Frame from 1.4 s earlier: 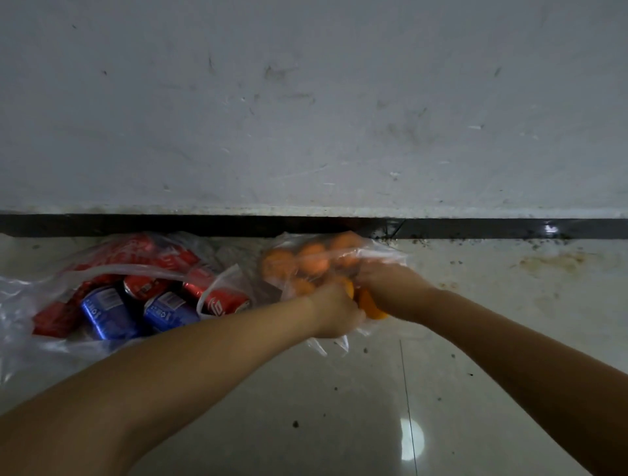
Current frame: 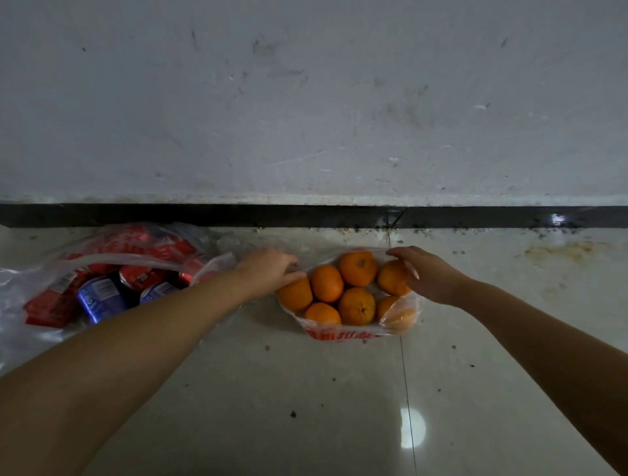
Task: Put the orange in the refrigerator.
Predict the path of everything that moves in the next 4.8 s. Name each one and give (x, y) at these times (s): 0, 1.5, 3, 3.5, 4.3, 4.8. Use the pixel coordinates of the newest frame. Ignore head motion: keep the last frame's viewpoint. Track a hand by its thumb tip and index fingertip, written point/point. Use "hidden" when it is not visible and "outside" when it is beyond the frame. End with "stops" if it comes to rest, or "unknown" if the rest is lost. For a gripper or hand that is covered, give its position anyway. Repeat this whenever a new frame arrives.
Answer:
orange: (396, 313) (384, 328) hidden hidden hidden hidden
small clear plastic bag with red print: (350, 296) (334, 330) (334, 330) hidden hidden hidden
left hand: (309, 272)/(304, 264) (334, 345)/(329, 335) unknown
right hand: (399, 274)/(386, 249) (380, 335)/(379, 302) unknown

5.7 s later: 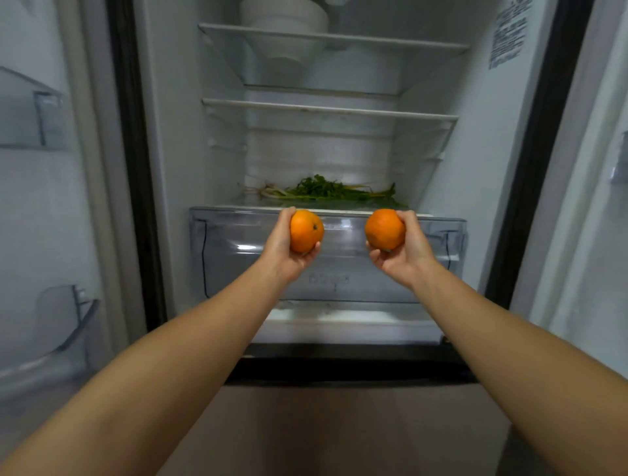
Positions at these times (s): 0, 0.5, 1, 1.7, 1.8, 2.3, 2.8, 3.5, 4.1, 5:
orange: (305, 231) (308, 260) (343, 167) (354, 262) (357, 262) (346, 253) stops
orange: (385, 230) (417, 258) (412, 168) (373, 257) (371, 261) (373, 255) stops
clear refrigerator drawer: (329, 258) (331, 277) (340, 290) stops
left hand: (300, 207)/(305, 219) (307, 229)/(307, 245) (359, 139)/(351, 151) (355, 266)/(353, 254) (358, 265)/(355, 254) (356, 249)/(349, 240) (254, 229)/(246, 233) unknown
right hand: (388, 213)/(375, 225) (420, 237)/(402, 248) (420, 132)/(398, 164) (372, 265)/(371, 252) (370, 269)/(369, 257) (369, 245)/(369, 237) (302, 240)/(296, 232) unknown

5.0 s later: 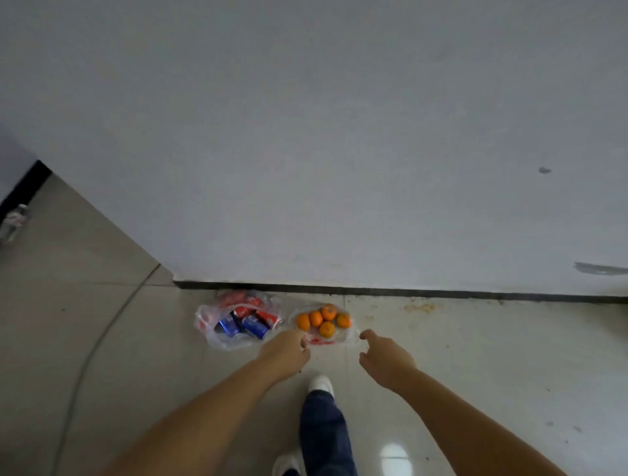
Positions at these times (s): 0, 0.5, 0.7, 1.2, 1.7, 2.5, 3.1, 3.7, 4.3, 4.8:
large orange: (304, 321) (304, 321) (304, 317) (305, 304) (306, 284) outside hidden hidden hidden hidden
orange: (327, 329) (327, 329) (324, 327) (327, 324) (338, 291) outside hidden hidden hidden hidden
left hand: (307, 347)/(304, 347) (305, 323)/(304, 327) (311, 318)/(310, 317) (314, 321)/(310, 306) (313, 293)/(308, 269) outside unknown
right hand: (362, 349)/(361, 333) (327, 324)/(326, 318) (321, 325)/(323, 320) (324, 329)/(330, 314) (333, 301)/(340, 275) outside unknown

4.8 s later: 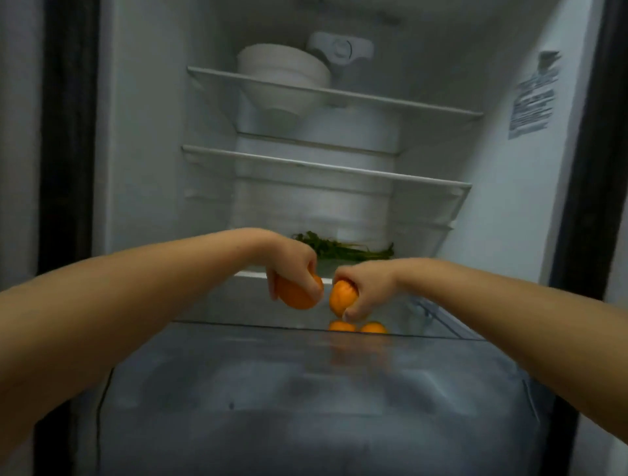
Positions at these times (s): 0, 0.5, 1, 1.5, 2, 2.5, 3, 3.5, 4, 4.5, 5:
large orange: (299, 290) (270, 343) (265, 340) stops
orange: (343, 297) (303, 341) (311, 339) stops
left hand: (321, 296)/(312, 276) (280, 353)/(281, 328) (286, 325)/(281, 302) (191, 331)/(180, 321) unknown
right hand: (342, 319)/(332, 287) (305, 355)/(298, 338) (306, 333)/(294, 305) (278, 313)/(274, 297) unknown

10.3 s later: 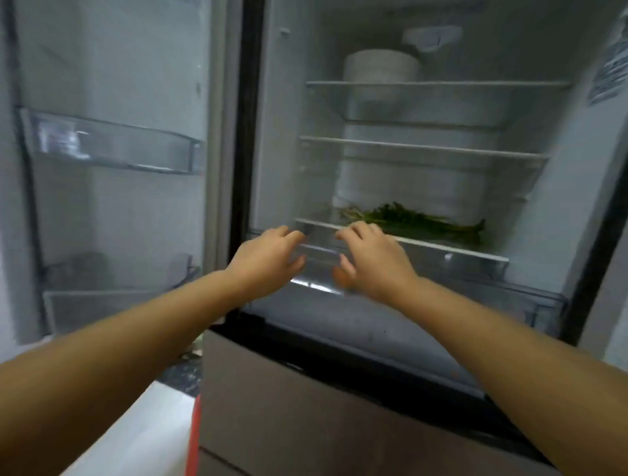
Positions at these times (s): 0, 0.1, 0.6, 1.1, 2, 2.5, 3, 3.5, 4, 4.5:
left hand: (306, 252)/(305, 234) (262, 288)/(262, 272) unknown
right hand: (342, 255)/(340, 233) (301, 312)/(296, 287) outside unknown

